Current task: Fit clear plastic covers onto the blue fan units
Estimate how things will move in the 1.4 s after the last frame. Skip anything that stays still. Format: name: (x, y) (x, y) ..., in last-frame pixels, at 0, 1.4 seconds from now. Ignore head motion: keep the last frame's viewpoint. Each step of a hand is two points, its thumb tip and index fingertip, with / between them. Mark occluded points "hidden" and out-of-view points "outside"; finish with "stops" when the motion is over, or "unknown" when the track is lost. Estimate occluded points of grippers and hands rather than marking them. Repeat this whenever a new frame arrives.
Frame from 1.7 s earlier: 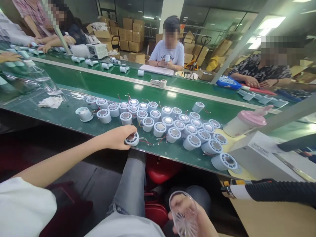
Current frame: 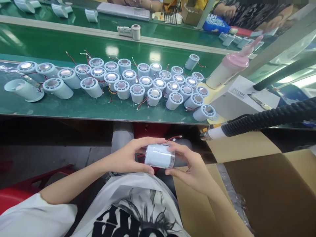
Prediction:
right hand: (166, 171)/(167, 149) (172, 146)/(161, 162)

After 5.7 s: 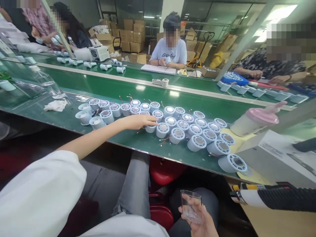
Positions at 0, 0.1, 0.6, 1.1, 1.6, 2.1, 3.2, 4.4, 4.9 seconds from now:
light blue fan unit: (151, 126) (148, 127) (153, 178) (168, 187) (173, 188) (183, 194) (185, 202) (107, 131) (103, 123)
clear plastic cover: (192, 206) (189, 204) (176, 191) (183, 193) (184, 196) (186, 196) (188, 204) (107, 133) (104, 124)
left hand: (142, 124)/(159, 126) (141, 127)/(157, 127) (161, 168)/(159, 174) (175, 196)/(178, 185) (181, 200)/(179, 184) (180, 211)/(190, 184) (177, 222)/(193, 186) (114, 136)/(104, 129) (128, 125)/(121, 120)

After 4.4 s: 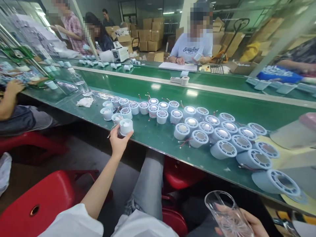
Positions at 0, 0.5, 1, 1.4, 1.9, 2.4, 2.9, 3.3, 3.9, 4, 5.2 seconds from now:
light blue fan unit: (126, 127) (122, 118) stops
clear plastic cover: (126, 128) (123, 119) stops
light blue fan unit: (181, 131) (181, 131) (175, 134) (175, 196) (189, 193) (198, 206) (200, 207) (201, 210) (202, 213) (202, 214) (250, 209)
clear plastic cover: hidden (222, 210) (229, 225) (203, 195) (208, 205) (206, 211) (208, 212) (209, 215) (209, 218) (209, 219) (260, 219)
left hand: (132, 132)/(124, 125) (147, 122)/(140, 117) (180, 130)/(174, 132) (191, 190)/(188, 199) (200, 197)/(202, 192) (196, 229)/(210, 197) (199, 230)/(213, 193) (194, 231)/(216, 196) (193, 231)/(218, 202) (192, 231)/(217, 201) (259, 218)/(267, 190)

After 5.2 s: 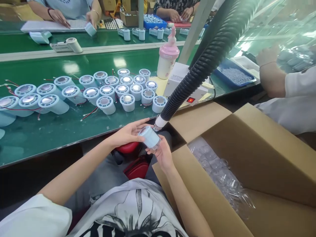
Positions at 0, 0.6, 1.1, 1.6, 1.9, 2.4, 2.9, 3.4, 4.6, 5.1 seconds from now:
light blue fan unit: (150, 137) (117, 168) (115, 171) (126, 158) (149, 139) (141, 146) (112, 172) (109, 174) hidden (82, 62)
clear plastic cover: (152, 139) (122, 168) (119, 171) (129, 158) (151, 140) (144, 147) (116, 172) (112, 173) hidden (82, 63)
left hand: (146, 140)/(151, 119) (117, 185)/(126, 154) (116, 187)/(124, 154) (127, 174)/(134, 141) (145, 149)/(155, 127) (134, 160)/(144, 133) (114, 188)/(123, 161) (110, 199)/(123, 151) unknown
right hand: (160, 140)/(156, 138) (138, 154)/(138, 159) (140, 149)/(131, 173) (141, 163)/(141, 145) (156, 145)/(157, 135) (147, 156)/(151, 139) (127, 185)/(129, 155) (128, 185)/(125, 158) (194, 145)/(196, 145) unknown

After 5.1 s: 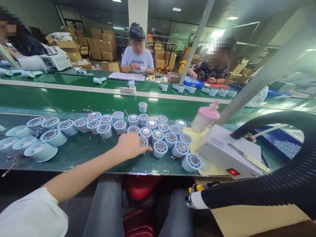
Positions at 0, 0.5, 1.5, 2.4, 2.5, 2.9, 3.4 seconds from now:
light blue fan unit: (142, 144) (136, 189) (145, 222) (145, 233) (144, 234) outside outside
clear plastic cover: hidden hidden (148, 229) outside outside outside outside
left hand: (152, 146)/(137, 144) (135, 177)/(140, 178) outside/(158, 205) outside/(155, 210) outside/(155, 210) outside/(154, 211) outside/(153, 217)

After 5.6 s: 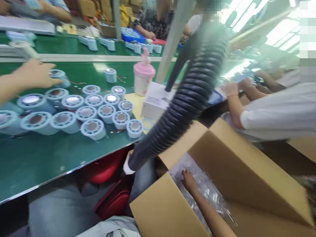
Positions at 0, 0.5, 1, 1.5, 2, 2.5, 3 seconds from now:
light blue fan unit: (94, 129) (95, 133) (60, 188) (64, 230) (74, 233) outside outside
clear plastic cover: hidden hidden (167, 213) (96, 224) (80, 232) outside outside

